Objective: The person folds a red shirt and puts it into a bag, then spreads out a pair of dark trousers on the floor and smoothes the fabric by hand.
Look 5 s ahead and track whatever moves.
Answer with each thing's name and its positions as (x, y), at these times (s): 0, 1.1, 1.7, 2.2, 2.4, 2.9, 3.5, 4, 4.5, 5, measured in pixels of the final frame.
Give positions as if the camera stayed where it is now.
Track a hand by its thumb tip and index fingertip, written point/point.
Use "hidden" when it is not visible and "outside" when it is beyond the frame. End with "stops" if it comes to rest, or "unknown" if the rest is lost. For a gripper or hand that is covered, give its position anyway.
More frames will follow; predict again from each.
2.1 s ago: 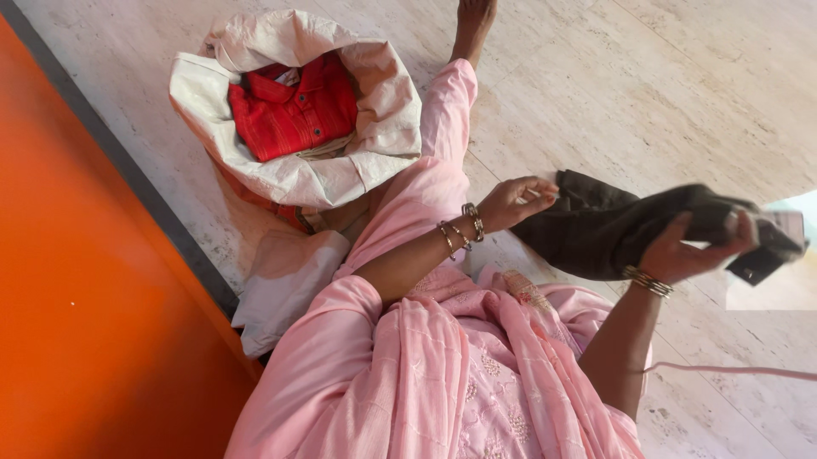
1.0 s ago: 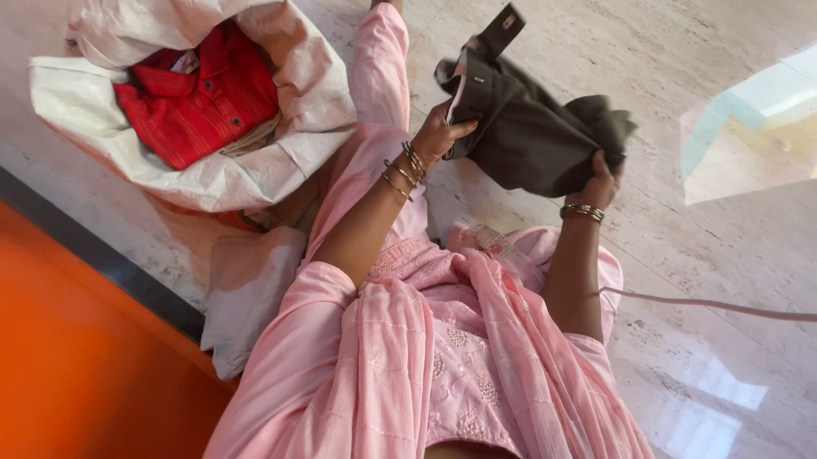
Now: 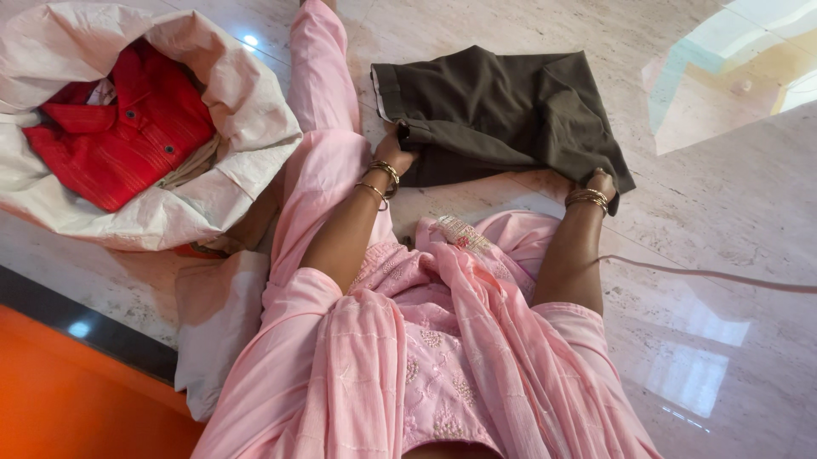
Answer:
dark olive trousers: (504, 117) (540, 136) (538, 147) (528, 152) (537, 142) (540, 148) (543, 150) (536, 161) (537, 166) (542, 166)
left hand: (417, 150)/(411, 126) (475, 145)/(506, 119) (454, 152)/(461, 143) (418, 144)/(424, 121) (425, 104)/(430, 81) (403, 127)/(388, 123) (395, 78)/(385, 78) (382, 107)/(331, 86) (486, 171)/(487, 137) (487, 170)/(489, 137)
right hand: (603, 160)/(600, 158) (676, 237)/(669, 233) (713, 250)/(707, 239) (716, 270)/(711, 261) (716, 273)/(709, 264) (700, 290)/(696, 284) (695, 292)/(692, 287) (694, 278)/(708, 281) (598, 219)/(628, 203) (726, 300)/(754, 314)

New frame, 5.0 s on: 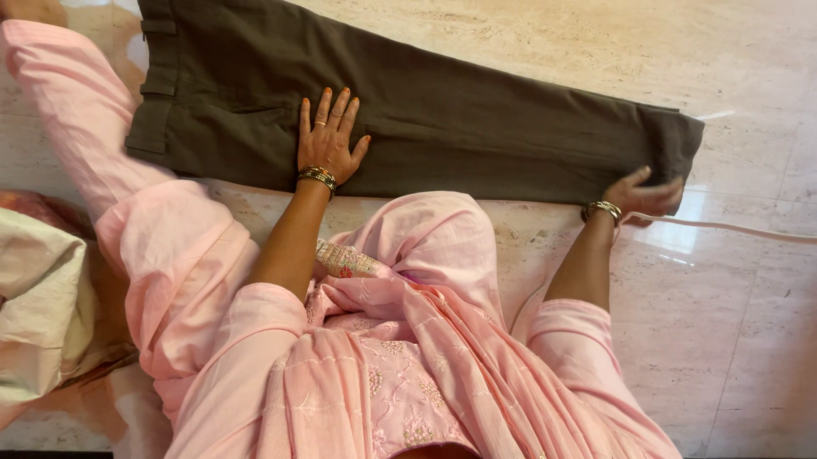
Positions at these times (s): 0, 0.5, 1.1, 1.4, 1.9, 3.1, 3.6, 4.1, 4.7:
dark olive trousers: (415, 121) (406, 119) (405, 117) (405, 118) (406, 119) (398, 117) stops
left hand: (368, 137)/(353, 98) (364, 136)/(351, 97) (363, 132)/(350, 97) (362, 134)/(349, 98) (360, 136)/(347, 99) (299, 118)/(266, 82) (418, 144)/(413, 99) (292, 92)/(255, 58) (286, 84)/(255, 45)
right hand: (656, 168)/(685, 171) (665, 185)/(683, 182) (560, 162)/(576, 123) (653, 135)/(663, 130) (665, 208)/(700, 211) (513, 127)/(550, 111) (449, 133)/(479, 100) (595, 143)/(632, 141) (538, 133)/(578, 120)

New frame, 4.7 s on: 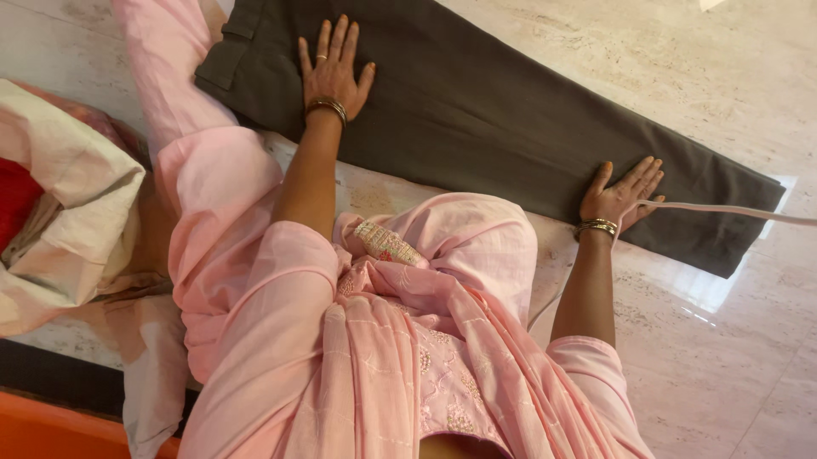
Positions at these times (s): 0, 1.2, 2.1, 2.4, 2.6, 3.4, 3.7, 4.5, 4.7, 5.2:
dark olive trousers: (472, 115) (474, 122) (532, 122) (528, 114) (523, 116) (523, 116) (518, 122) (526, 121) (526, 114) (536, 117)
left hand: (375, 65)/(354, 23) (362, 55)/(327, 19) (364, 82)/(337, 50) (415, 101)/(396, 53) (391, 94)/(367, 53) (364, 62)/(331, 26) (303, 77)/(281, 72) (346, 127)/(337, 118) (350, 128)/(347, 123) (335, 112)/(317, 99)
right hand: (609, 161)/(653, 156) (569, 142)/(616, 127) (584, 140)/(626, 130) (536, 118)/(578, 98) (539, 120)/(581, 100) (535, 117)/(577, 95) (534, 115)/(576, 92) (341, 134)/(351, 90) (351, 131)/(346, 89) (406, 76)/(401, 62)

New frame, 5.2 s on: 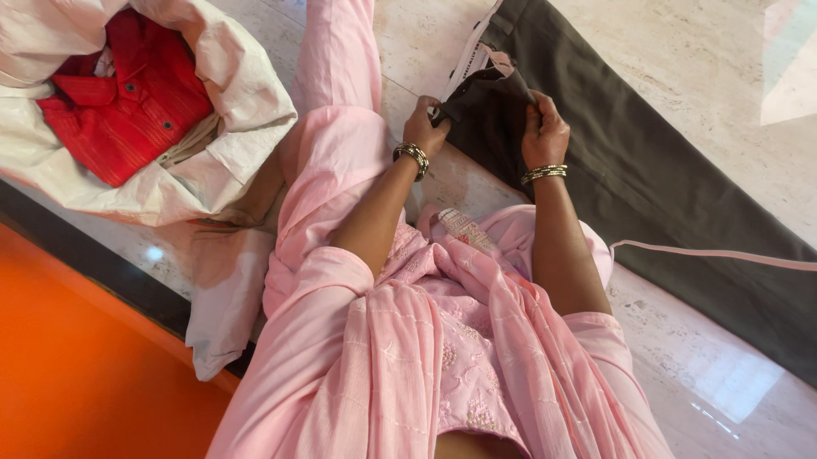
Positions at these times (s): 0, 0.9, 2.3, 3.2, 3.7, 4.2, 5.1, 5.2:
dark olive trousers: (645, 172) (631, 190) (605, 180) (597, 180) stops
left hand: (449, 121)/(436, 105) (451, 95)/(455, 103) (415, 113)/(383, 95) (475, 134)/(464, 94) (521, 139)/(518, 95) (498, 137)/(488, 95) (547, 152)/(552, 113) (574, 181)/(586, 143)
right hand: (533, 104)/(533, 92) (475, 146)/(473, 132) (606, 198)/(635, 181) (611, 196)/(647, 185) (620, 203)/(662, 194) (713, 251)/(755, 261) (689, 243)/(732, 254) (627, 214)/(675, 211)

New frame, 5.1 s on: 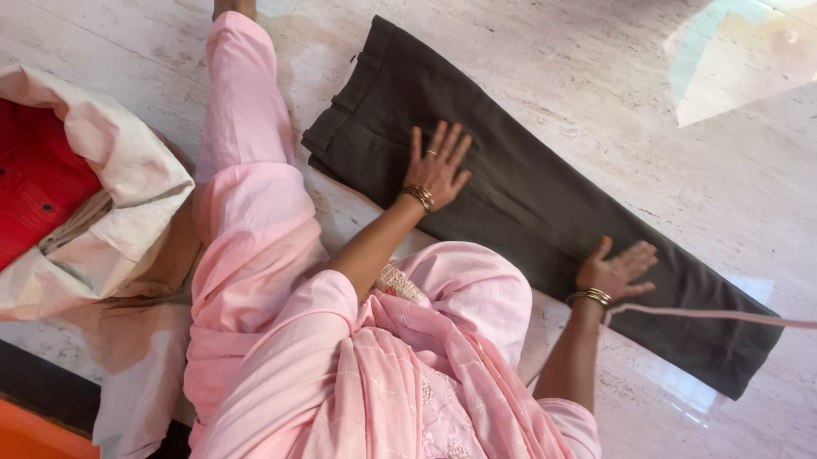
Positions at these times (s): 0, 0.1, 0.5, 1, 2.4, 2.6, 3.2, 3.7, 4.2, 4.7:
dark olive trousers: (523, 198) (523, 198) (523, 198) (523, 198) (523, 198) (523, 198) (523, 198) (516, 204) (507, 195) (509, 193)
left hand: (466, 174)/(464, 137) (495, 196)/(500, 160) (414, 134)/(404, 97) (495, 190)/(503, 155) (410, 93)/(393, 66) (425, 107)/(409, 78) (441, 172)/(442, 138) (437, 170)/(436, 135) (430, 165)/(427, 131) (430, 161)/(427, 129)
right hand: (606, 238)/(645, 242) (548, 220)/(589, 211) (647, 268)/(689, 279) (546, 209)/(585, 197) (708, 279)/(749, 298) (692, 265)/(733, 280) (701, 355)/(728, 386) (682, 337)/(708, 349) (709, 341)/(708, 350) (729, 265)/(744, 270)

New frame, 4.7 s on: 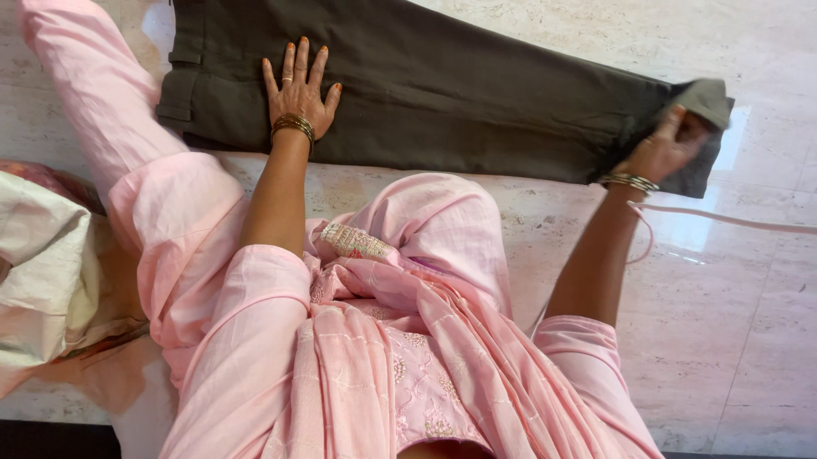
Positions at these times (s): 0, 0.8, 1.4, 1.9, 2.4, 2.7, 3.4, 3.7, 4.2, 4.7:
dark olive trousers: (437, 96) (437, 98) (422, 94) (407, 67) (398, 72) (409, 75) (430, 81) stops
left hand: (338, 85)/(323, 47) (314, 87)/(303, 63) (288, 90)/(279, 72) (118, 140)/(115, 137) (290, 184)/(282, 157) (350, 139)/(352, 107) (317, 101)/(313, 84) (321, 104)/(321, 90) (320, 106)/(319, 95) (316, 102)/(314, 90)
right hand: (683, 106)/(700, 106) (625, 126)/(664, 113) (661, 140)/(696, 138) (452, 94)/(482, 63) (545, 28)/(562, 28) (343, 72)/(356, 39) (352, 132)/(362, 49) (365, 64)/(374, 30) (334, 17)/outside (352, 121)/(349, 42)

